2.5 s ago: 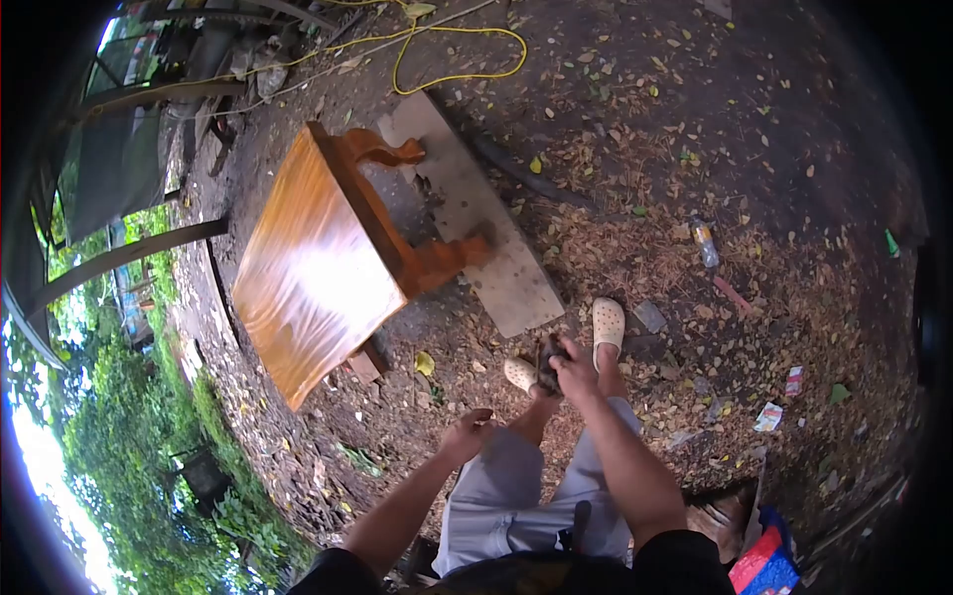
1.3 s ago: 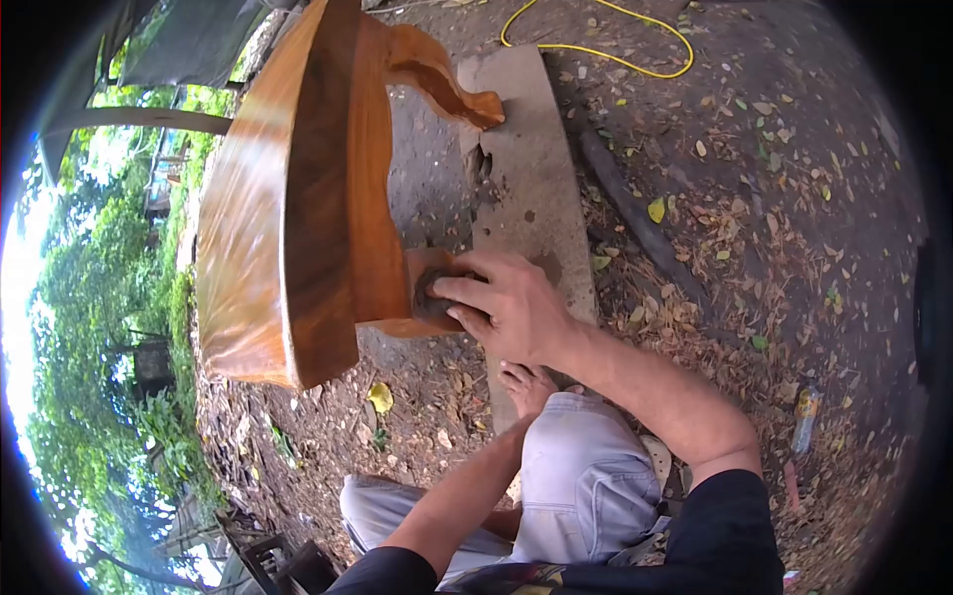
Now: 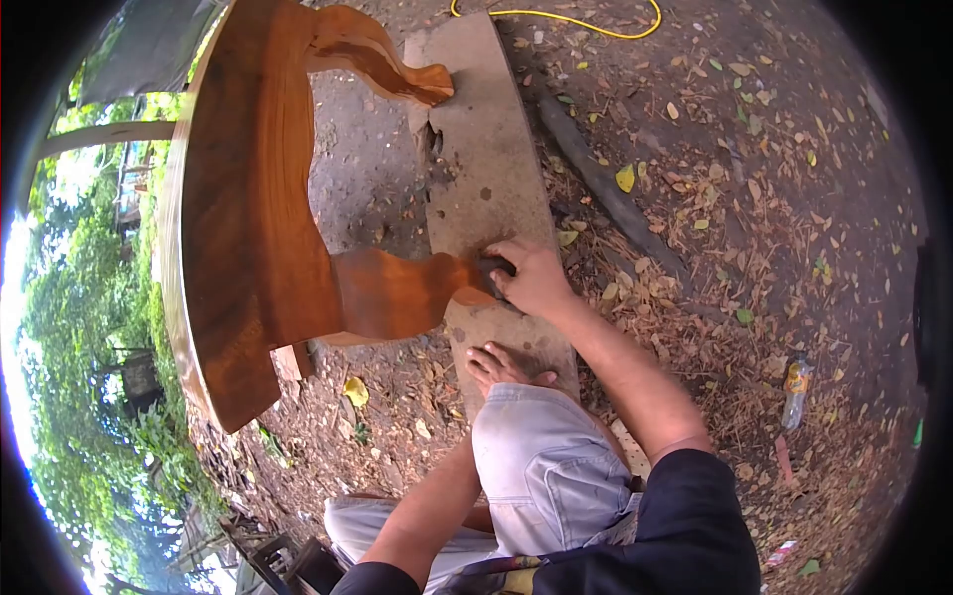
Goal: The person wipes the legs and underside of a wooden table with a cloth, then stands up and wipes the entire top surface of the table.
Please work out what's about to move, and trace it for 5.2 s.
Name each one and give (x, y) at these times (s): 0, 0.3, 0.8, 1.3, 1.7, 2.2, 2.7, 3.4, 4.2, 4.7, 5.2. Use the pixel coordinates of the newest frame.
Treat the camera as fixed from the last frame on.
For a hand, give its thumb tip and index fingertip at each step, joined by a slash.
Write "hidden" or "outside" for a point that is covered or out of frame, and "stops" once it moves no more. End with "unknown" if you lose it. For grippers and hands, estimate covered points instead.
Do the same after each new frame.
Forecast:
dark brown cloth: (494, 274) (524, 287) (540, 270) (412, 460) (341, 400) (335, 340) (329, 339) (354, 315) (376, 340) (375, 353) (382, 306)
left hand: (554, 378)/(485, 343) (552, 377)/(484, 344) (499, 390)/(472, 360) (403, 498)/(363, 450) (343, 416)/(338, 385) (318, 342)/(323, 310) (316, 342)/(325, 319) (341, 316)/(346, 295) (364, 342)/(370, 319) (355, 346)/(363, 323) (368, 302)/(371, 283)
right hand: (499, 273)/(492, 254) (533, 295)/(529, 279) (551, 255)/(548, 218) (416, 425)/(425, 404) (384, 433)/(391, 396) (438, 431)/(446, 402) (435, 428)/(440, 404) (447, 430)/(452, 405) (462, 425)/(466, 400) stops

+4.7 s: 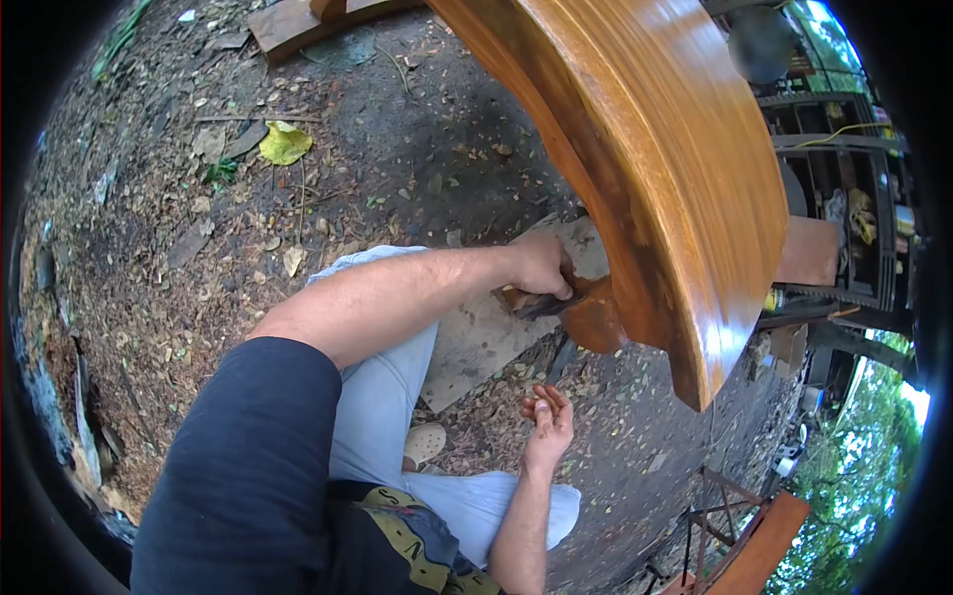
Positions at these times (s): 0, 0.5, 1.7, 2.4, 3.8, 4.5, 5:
dark brown cloth: (548, 302) (566, 282) (543, 287) (552, 285) (529, 275) (534, 263) (521, 277)
left hand: (564, 293)/(565, 281) (575, 276)/(579, 266) (553, 287)/(552, 272) (552, 291)/(557, 278) (532, 275)/(541, 270) (534, 267)/(541, 263) (518, 272)/(521, 268)

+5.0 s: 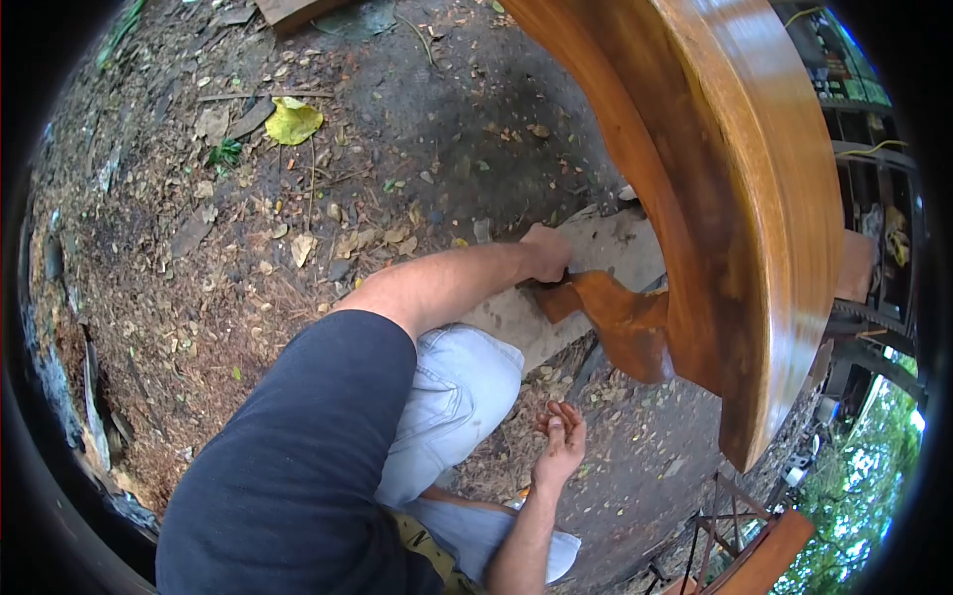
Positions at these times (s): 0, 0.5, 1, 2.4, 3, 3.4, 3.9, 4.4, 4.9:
dark brown cloth: (555, 278) (554, 280) (553, 277) (554, 277) (552, 278) (545, 279) (514, 291) (536, 284) (539, 286)
left hand: (553, 273)/(556, 267) (549, 276)/(551, 272) (559, 269)/(560, 265) (553, 268)/(554, 263) (553, 267)/(563, 265) (554, 272)/(563, 270) (521, 281)/(525, 276) (547, 270)/(547, 264) (553, 271)/(546, 264)

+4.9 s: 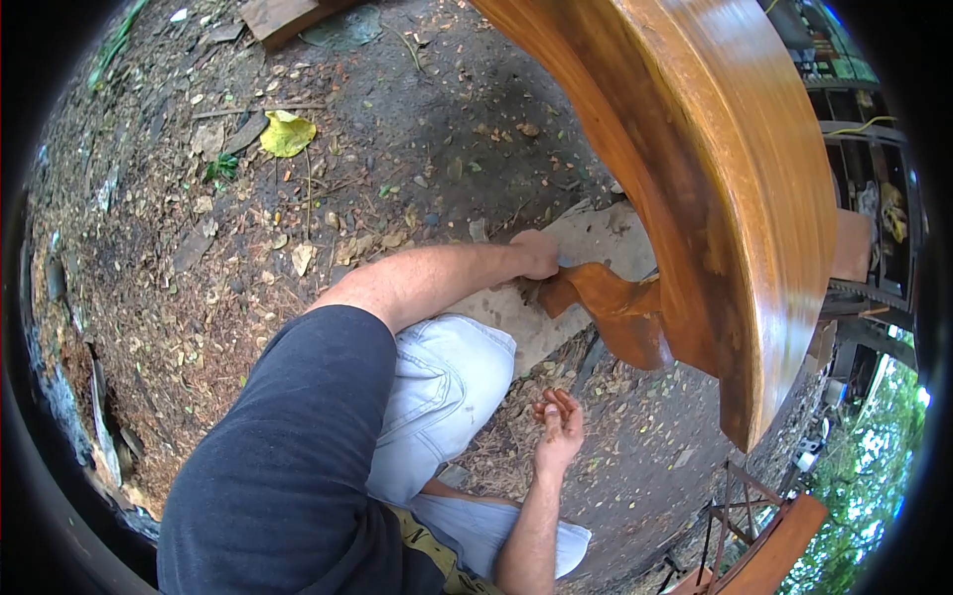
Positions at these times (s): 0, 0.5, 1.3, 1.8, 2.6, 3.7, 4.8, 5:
dark brown cloth: (536, 281) (559, 275) (619, 291) (548, 126) (315, 209) hidden hidden hidden
left hand: (548, 266)/(542, 260) (578, 260)/(578, 253) (636, 271)/(633, 267) (539, 102)/(556, 112) (308, 190)/(300, 179) unknown
right hand: (554, 405)/(558, 393) (558, 407)/(562, 395) (559, 407)/(563, 393) (556, 407)/(560, 395) (536, 480)/(538, 461) unknown

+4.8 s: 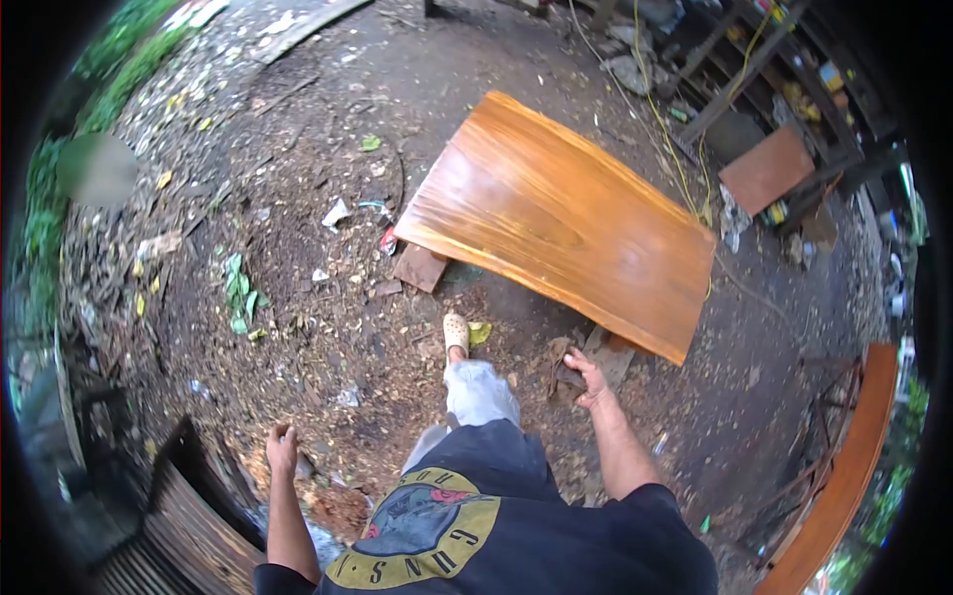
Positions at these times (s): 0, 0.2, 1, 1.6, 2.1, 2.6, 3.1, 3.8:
dark brown cloth: (566, 367) (557, 342) (443, 342) (520, 304) (524, 281) (516, 276) (502, 271) (523, 282)
left hand: (291, 427)/(287, 425) (274, 430)/(273, 432) (249, 194)/(249, 197) (283, 234)/(279, 236) (282, 253)/(278, 255) (280, 259)/(276, 263) stops
right hand: (567, 357)/(557, 345) (568, 324)/(551, 318) (459, 329)/(466, 329) (518, 296)/(527, 296) (525, 283)/(533, 275) (518, 277)/(524, 270) (503, 273)/(509, 265) (522, 283)/(529, 275)

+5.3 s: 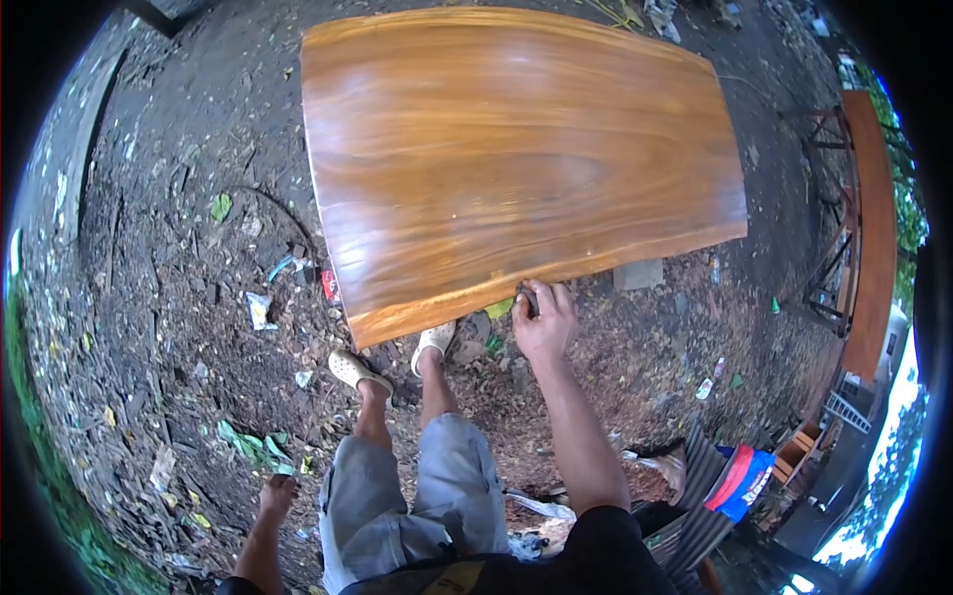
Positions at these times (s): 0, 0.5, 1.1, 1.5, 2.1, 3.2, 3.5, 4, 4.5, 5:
dark brown cloth: (529, 299) (494, 283) (492, 280) (503, 281) (495, 279) (497, 289) (500, 288) (511, 295) (503, 280) (494, 369)
left hand: (291, 481)/(292, 482) (299, 486)/(301, 487) (302, 489)/(304, 488) (303, 489)/(305, 490) (307, 489)/(309, 489) (306, 488)/(308, 488) (309, 488)/(311, 488) (307, 489)/(310, 489) (306, 486)/(309, 487) (298, 493)/(298, 493)
right hand: (526, 298)/(531, 281) (496, 285)/(495, 275) (493, 283)/(492, 271) (500, 283)/(502, 268) (495, 281)/(496, 272) (501, 286)/(496, 269) (509, 284)/(504, 269) (516, 287)/(512, 270) (502, 279)/(505, 266) (501, 351)/(506, 341)

